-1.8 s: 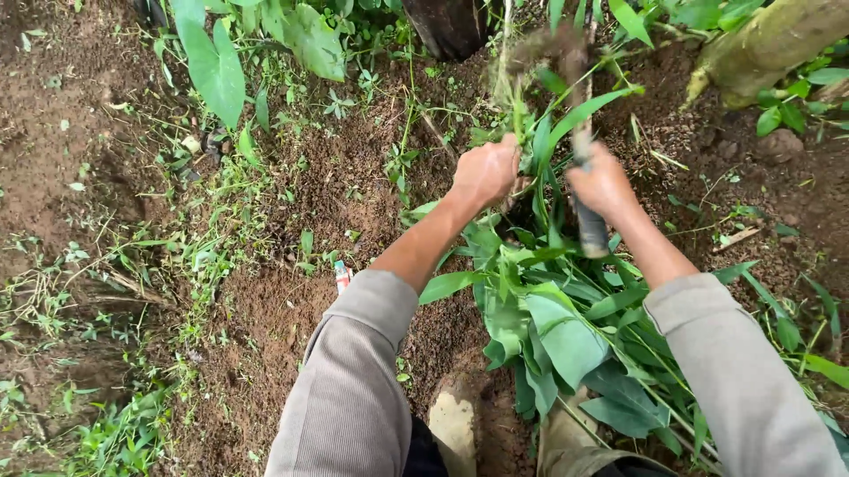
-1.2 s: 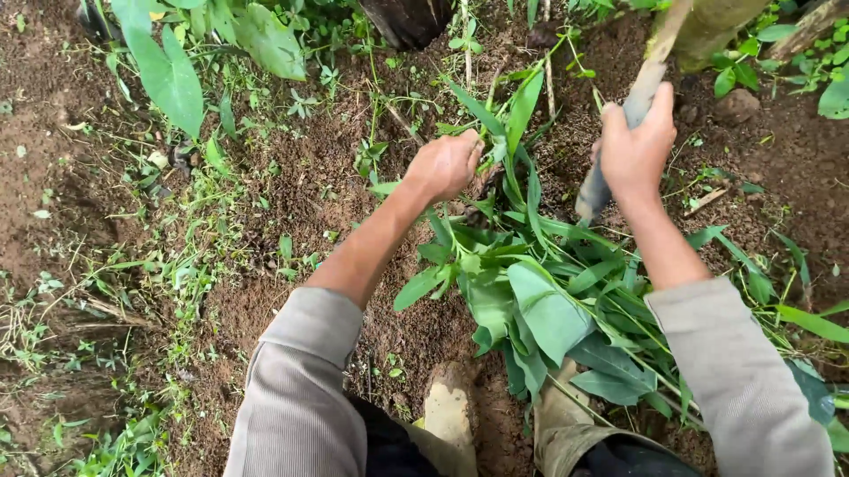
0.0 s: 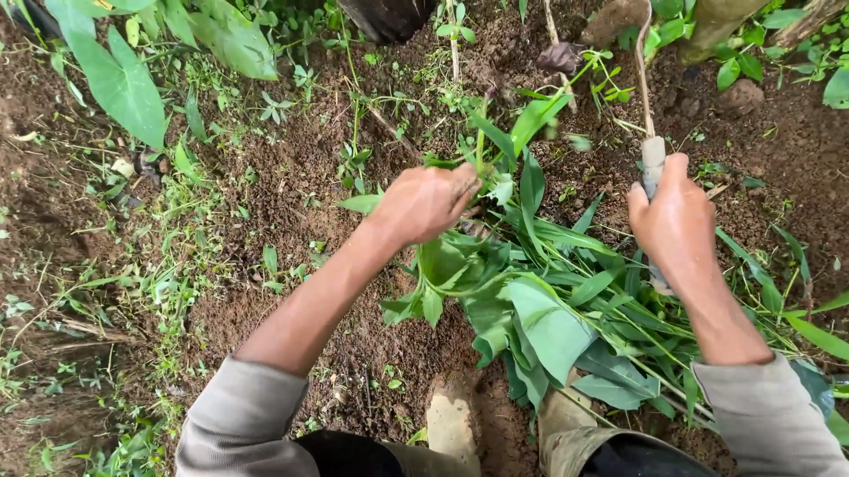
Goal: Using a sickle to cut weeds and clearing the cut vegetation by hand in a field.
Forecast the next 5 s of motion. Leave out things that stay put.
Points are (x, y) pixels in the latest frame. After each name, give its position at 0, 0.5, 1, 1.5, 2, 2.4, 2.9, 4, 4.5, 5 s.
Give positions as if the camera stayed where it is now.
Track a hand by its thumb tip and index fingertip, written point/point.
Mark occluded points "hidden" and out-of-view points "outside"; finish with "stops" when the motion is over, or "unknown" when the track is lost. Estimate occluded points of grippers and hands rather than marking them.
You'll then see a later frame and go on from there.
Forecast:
sickle with grey wrapped handle: (651, 133) (678, 79) (680, 68) (708, 155) (728, 164) (549, 179) (653, 142) (568, 174) (452, 160) (625, 226)
bunch of narrow-leaved weed stems: (478, 179) (486, 186) (485, 185) (457, 190) (438, 219) (430, 220) (440, 210) (431, 219) stops
thin leafy weed sprig: (354, 146) (354, 146) (354, 146) (354, 146) (354, 146) (354, 146) (354, 146) (360, 99) (400, 146) (427, 166)
left hand: (468, 180)/(458, 197) (475, 188)/(465, 199) (481, 186)/(470, 201) (446, 192)/(433, 216) (440, 227)/(436, 225) (430, 234)/(421, 234) (429, 239)/(436, 199) (354, 104)/(371, 119) (405, 151)/(410, 159) (411, 180)/(419, 172)
right hand: (646, 189)/(655, 180) (658, 127)/(681, 116) (670, 119)/(688, 109) (695, 222)/(717, 211) (683, 214)/(693, 209) (563, 233)/(574, 219) (636, 195)/(662, 190) (577, 227)/(589, 211) (470, 193)/(479, 181) (648, 280)/(667, 256)

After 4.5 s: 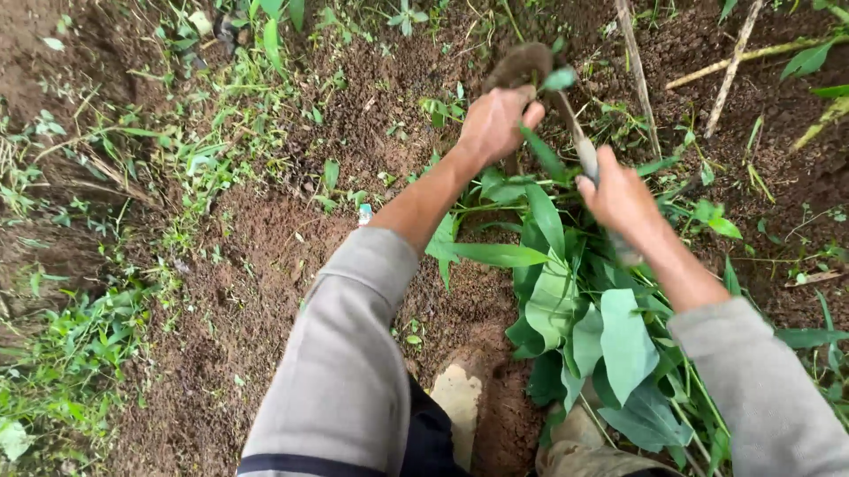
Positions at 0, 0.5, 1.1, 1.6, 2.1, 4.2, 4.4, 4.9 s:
sickle with grey wrapped handle: (580, 135) (735, 269) (675, 257) outside outside outside outside outside
pile of cut weeds and broad leaves: (621, 318) (621, 318) (621, 318) (621, 318) (612, 319) hidden hidden (180, 170)
thin leafy weed sprig: (531, 99) (544, 132) hidden hidden hidden hidden hidden hidden
left hand: (531, 107)/(530, 118) (518, 140)/(529, 135) (533, 131)/(523, 83) (718, 306)/(679, 280) (656, 297)/(562, 280) outside outside outside
right hand: (584, 177)/(596, 168) (740, 330)/(766, 314) (690, 305)/(706, 302) outside outside outside outside outside

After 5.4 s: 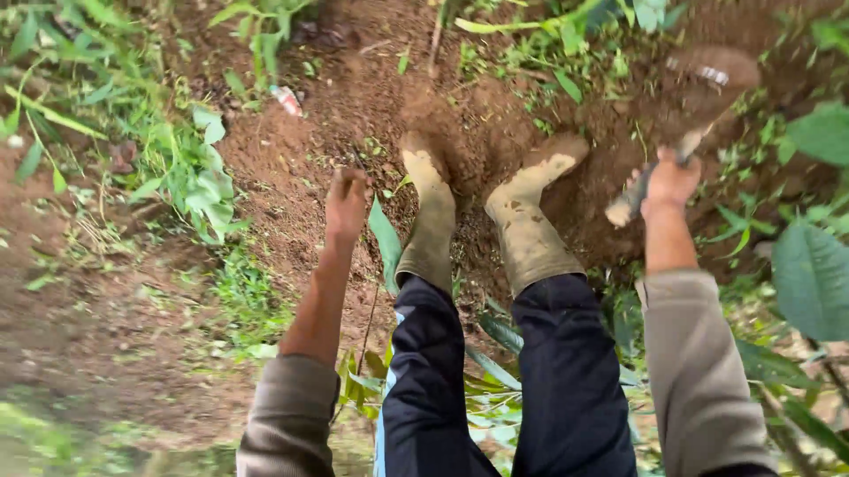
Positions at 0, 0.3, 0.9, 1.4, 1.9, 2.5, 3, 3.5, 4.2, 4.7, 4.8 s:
sickle with grey wrapped handle: (690, 139) (531, 97) (740, 87) (398, 58) outside (246, 92) (433, 117) (300, 116) (160, 53) (212, 60) (215, 36)
small red and white wrapper: (287, 101) (287, 101) (287, 101) (287, 101) (287, 101) (287, 101) (287, 101) (287, 101) (249, 86) (260, 87) (262, 87)
left hand: (361, 182)/(367, 179) (434, 197)/(439, 198) (445, 145)/(451, 151) (273, 107)/(292, 111) (67, 143)/(96, 152) (87, 194)/(99, 197) (81, 215)/(100, 219) (54, 153)/(78, 157) outside outside outside
right hand: (659, 149)/(670, 151) (508, 116)/(513, 119) (700, 87)/(710, 96) (362, 85)/(381, 80) outside (232, 120)/(262, 95) (401, 112)/(423, 125) (286, 137)/(296, 133) (120, 54)/(141, 59) (205, 55)/(209, 58) (203, 26)/(217, 29)

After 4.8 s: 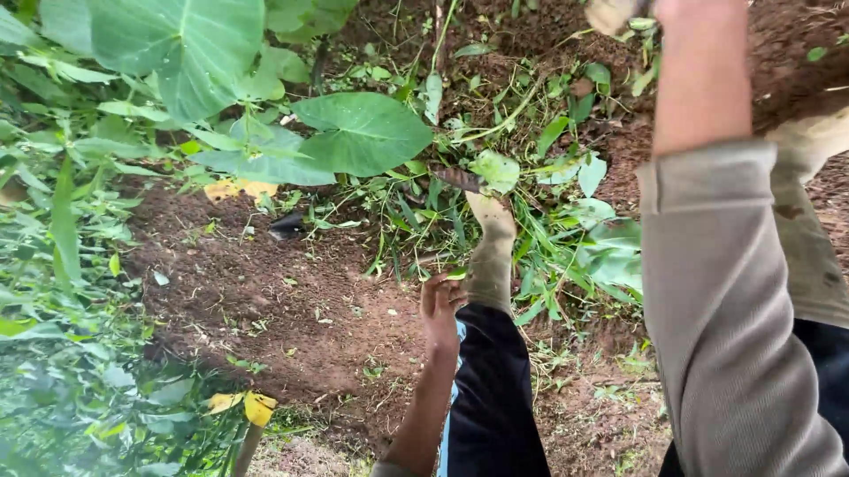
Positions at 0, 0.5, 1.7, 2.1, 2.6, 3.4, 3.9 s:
sickle with grey wrapped handle: (621, 11) (562, 210) (587, 25) (470, 160) (625, 69) (578, 234) (633, 152)
small red and white wrapper: (705, 29) (704, 29) hidden (606, 125) stops
left hand: (442, 287)/(446, 277) (436, 283)/(431, 269) (431, 293)/(435, 286) (445, 288)/(451, 279) (455, 291)/(462, 281) (463, 319)/(472, 309) (545, 190)/(531, 166)
right hand: (595, 20)/outside (544, 243)/(554, 232) (571, 30)/(586, 25) (481, 190)/(486, 181) (586, 119)/(593, 117) (571, 273)/(575, 267) (593, 204)/(605, 200)

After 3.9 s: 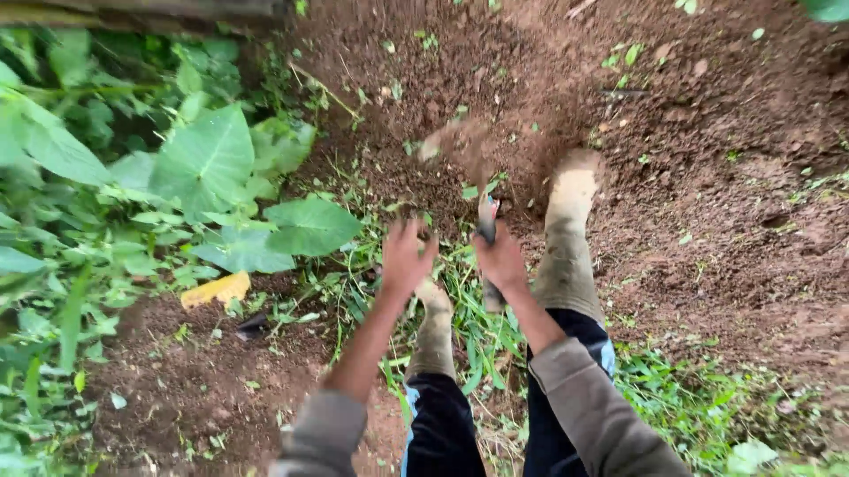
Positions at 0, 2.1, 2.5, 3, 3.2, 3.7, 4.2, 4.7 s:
sickle with grey wrapped handle: (486, 205) (454, 189) (446, 189) (416, 184) (355, 148) (323, 183) (346, 171) (314, 195)
bunch of long green grass stalks: hidden (258, 200) (271, 188) (270, 197) (268, 195) (261, 203) stops
left hand: (439, 234)/(429, 222) (258, 200)/(258, 205) (277, 204)/(279, 203) (278, 211)/(269, 203) (277, 211)/(269, 203) (274, 216)/(275, 215) (271, 228)/(265, 221) (261, 230)/(261, 219)
right hand: (470, 238)/(481, 238) (454, 220)/(469, 215) (446, 224)/(461, 214) (420, 226)/(420, 219) (368, 190)/(363, 180) (325, 212)/(332, 194) (340, 181)/(342, 177) (318, 219)/(320, 213)

